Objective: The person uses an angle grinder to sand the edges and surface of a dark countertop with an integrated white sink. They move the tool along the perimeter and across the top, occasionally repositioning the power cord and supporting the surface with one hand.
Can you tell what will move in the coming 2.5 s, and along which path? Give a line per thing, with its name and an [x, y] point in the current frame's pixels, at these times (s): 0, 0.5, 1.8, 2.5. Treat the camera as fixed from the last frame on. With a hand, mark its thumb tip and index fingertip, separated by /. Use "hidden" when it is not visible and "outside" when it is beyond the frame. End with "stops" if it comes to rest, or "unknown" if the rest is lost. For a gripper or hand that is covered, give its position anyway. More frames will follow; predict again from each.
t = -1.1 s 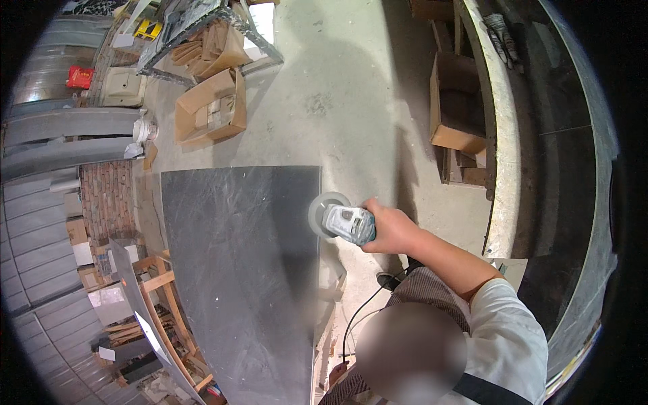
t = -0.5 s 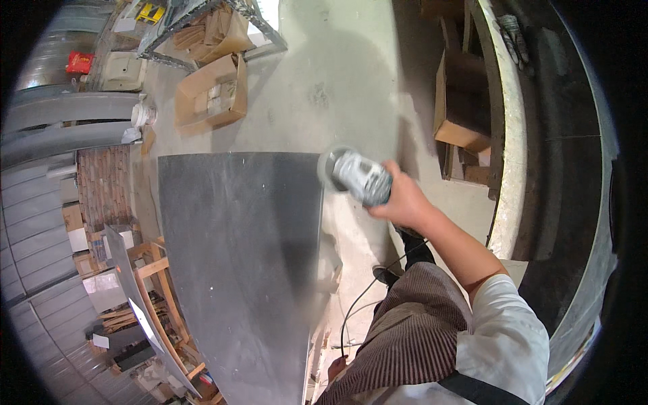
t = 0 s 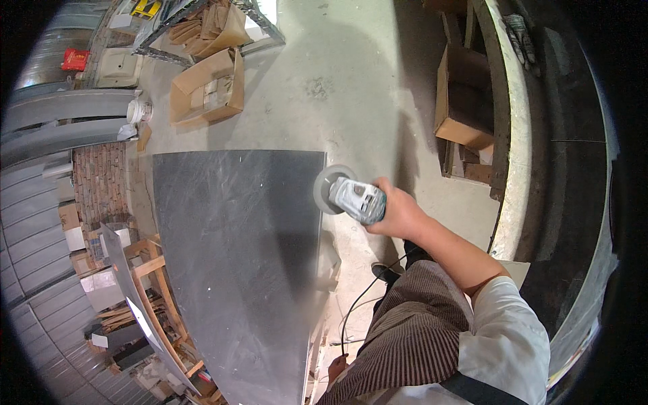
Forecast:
angle grinder: [354, 198] [371, 154] [420, 203] [445, 331]
black power cord: [355, 302] [354, 302] [336, 281] [333, 291]
left hand: [344, 356]/[347, 356] [344, 357]/[347, 356] [346, 349]/[348, 351] [362, 344]/[363, 345]
right hand: [368, 225]/[371, 188] [376, 192]/[390, 155] [408, 202]/[413, 180] [458, 333]/[441, 309]

